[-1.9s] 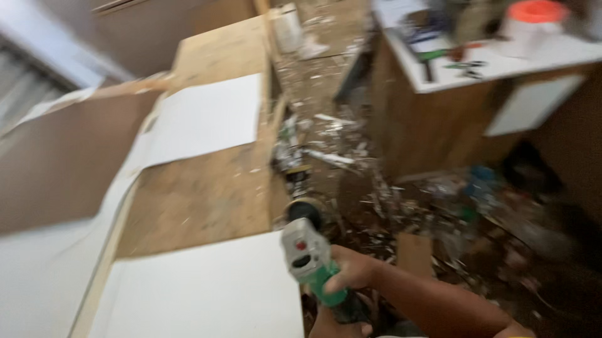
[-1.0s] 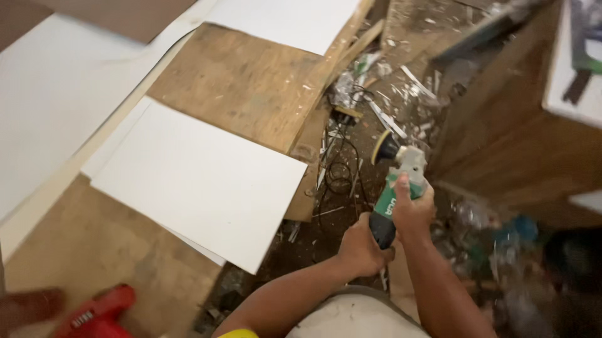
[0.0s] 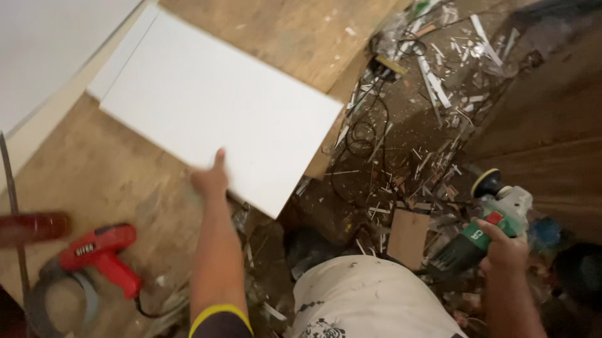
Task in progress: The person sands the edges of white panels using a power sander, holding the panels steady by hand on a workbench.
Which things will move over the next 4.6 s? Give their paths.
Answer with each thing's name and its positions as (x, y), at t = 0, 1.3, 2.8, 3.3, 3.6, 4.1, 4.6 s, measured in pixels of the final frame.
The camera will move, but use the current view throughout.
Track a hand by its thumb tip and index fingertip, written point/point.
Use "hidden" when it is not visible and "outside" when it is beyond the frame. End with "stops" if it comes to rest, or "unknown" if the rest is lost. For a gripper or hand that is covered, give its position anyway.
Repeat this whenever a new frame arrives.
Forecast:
green and grey power sander: (489, 228) (398, 213) (395, 131) (372, 158) (328, 214) (297, 263) (325, 219)
white panel with wood-coloured edge: (221, 111) (237, 139) (240, 122) (250, 145) (273, 158) (274, 153) (252, 134)
left hand: (221, 150)/(201, 163) (243, 148)/(209, 140) (244, 146)/(207, 137) (248, 144)/(209, 135) (251, 146)/(220, 136) (251, 145)/(213, 138) (245, 147)/(209, 137)
right hand: (485, 217)/(506, 212) (395, 238)/(407, 203) (382, 148)/(406, 112) (364, 176)/(380, 141) (326, 236)/(333, 197) (310, 286)/(305, 243) (330, 240)/(337, 199)

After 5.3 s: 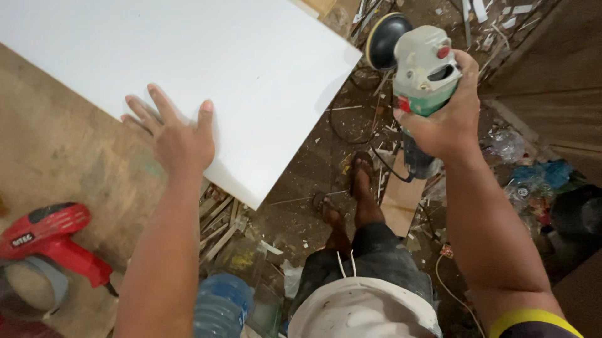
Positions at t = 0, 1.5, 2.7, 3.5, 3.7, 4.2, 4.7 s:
green and grey power sander: (421, 86) (306, 207) (403, 111) (394, 102) (391, 102) (391, 97) (390, 95)
white panel with wood-coloured edge: (193, 66) (196, 75) (194, 10) (200, 6) (201, 4) stops
left hand: (206, 102)/(148, 89) (206, 101)/(150, 87) (290, 41)/(224, 25) (283, 50)/(220, 29) stops
right hand: (402, 109)/(446, 58) (320, 232)/(318, 182) (400, 140)/(403, 90) (396, 126)/(390, 82) (393, 129)/(388, 85) (395, 122)/(386, 79) (393, 121)/(387, 77)

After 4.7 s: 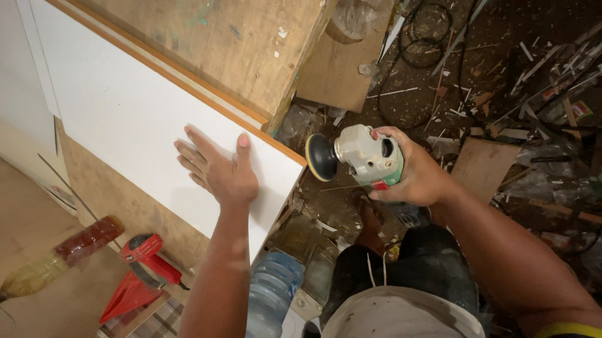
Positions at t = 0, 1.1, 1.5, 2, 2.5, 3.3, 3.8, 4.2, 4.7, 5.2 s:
green and grey power sander: (374, 164) (374, 157) (371, 167) (377, 162) (471, 210) (590, 244) (508, 250) (432, 322) (277, 300) (255, 291)
white panel with wood-coloured edge: (162, 127) (162, 125) (163, 126) (163, 134) (143, 166) (200, 178) (195, 197) (210, 127) (214, 209) (202, 184)
left hand: (245, 137)/(187, 131) (244, 137)/(188, 131) (248, 136)/(190, 130) (252, 134)/(195, 132) (295, 153)/(237, 138) (289, 260)/(280, 243) (194, 267)/(207, 257) (194, 200)/(206, 200) (184, 210)/(163, 191) (188, 197)/(158, 185)
right hand: (372, 199)/(375, 138) (368, 195)/(373, 133) (368, 201)/(372, 139) (372, 197)/(377, 134) (443, 230)/(479, 177) (551, 242)/outside (479, 257)/(544, 227) (404, 321)/(461, 313) (280, 315)/(278, 287) (255, 310)/(261, 276)

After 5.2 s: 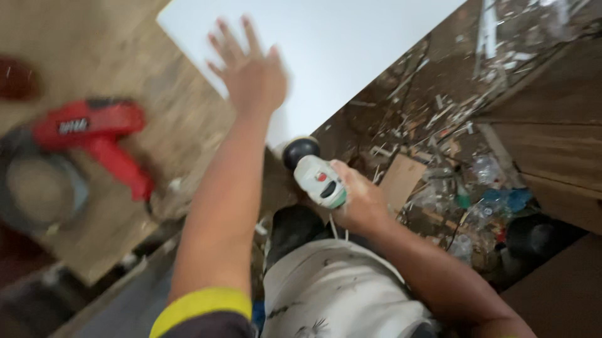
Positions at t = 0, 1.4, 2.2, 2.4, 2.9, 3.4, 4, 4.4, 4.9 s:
green and grey power sander: (320, 181) (579, 10) (512, 9) (511, 4) (422, 88) (294, 195) (319, 182) (319, 179) (418, 86)
white panel with wood-coloured edge: (315, 33) (338, 7) outside outside (319, 31) (312, 59) (310, 64) (303, 48) (326, 13)
left hand: (273, 50)/(242, 17) (291, 66)/(241, 28) (290, 62)/(240, 27) (289, 64)/(237, 28) (293, 61)/(248, 26) (281, 62)/(252, 32) (284, 60)/(254, 31) (286, 62)/(250, 21) (295, 87)/(251, 29)
right hand: (319, 201)/(328, 166) (539, 31)/outside (497, 41)/outside (490, 40)/outside (408, 120)/(442, 68) (307, 218)/(301, 187) (327, 208)/(336, 163) (316, 202)/(329, 162) (408, 117)/(437, 71)

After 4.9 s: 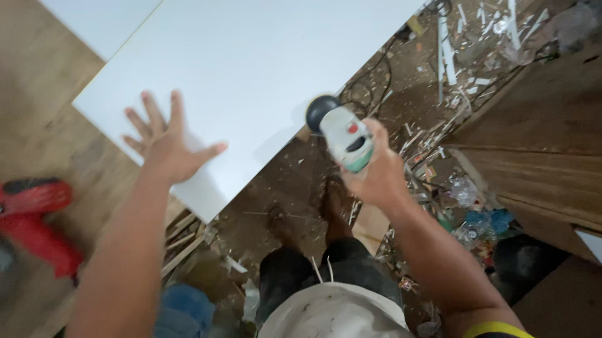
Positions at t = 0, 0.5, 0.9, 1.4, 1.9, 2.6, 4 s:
green and grey power sander: (346, 140) (457, 47) (440, 72) (451, 43) (461, 42) (329, 164) (263, 227)
white panel with wood-coloured edge: (249, 75) (250, 67) (255, 65) (249, 61) (262, 66) (247, 105) (239, 101)
left hand: (222, 147)/(175, 94) (226, 152)/(172, 95) (227, 151)/(170, 94) (238, 149)/(165, 92) (242, 148)/(168, 90) (232, 139)/(174, 92) (230, 135)/(173, 91)
right hand: (340, 170)/(362, 125) (436, 71)/(485, 22) (422, 96)/(457, 46) (433, 65)/(471, 15) (437, 61)/(486, 8) (325, 188)/(342, 145) (263, 255)/(275, 205)

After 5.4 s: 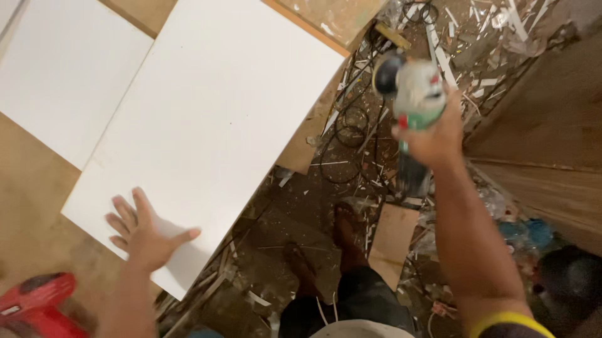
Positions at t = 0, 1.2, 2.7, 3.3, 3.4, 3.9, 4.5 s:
green and grey power sander: (417, 108) (377, 199) (373, 184) (370, 184) (372, 182) (366, 185) (369, 179)
white panel with wood-coloured edge: (207, 136) (202, 148) (209, 140) stops
left hand: (199, 229)/(131, 189) (257, 136)/(206, 123) (255, 139)/(205, 126) (254, 140)/(203, 125) (254, 140)/(204, 125) (250, 140)/(202, 126) (248, 140)/(202, 125)
right hand: (391, 128)/(430, 87) (365, 219)/(395, 178) (367, 206)/(383, 160) (365, 205)/(380, 160) (364, 205)/(381, 160) (364, 207)/(377, 165) (364, 203)/(381, 159)

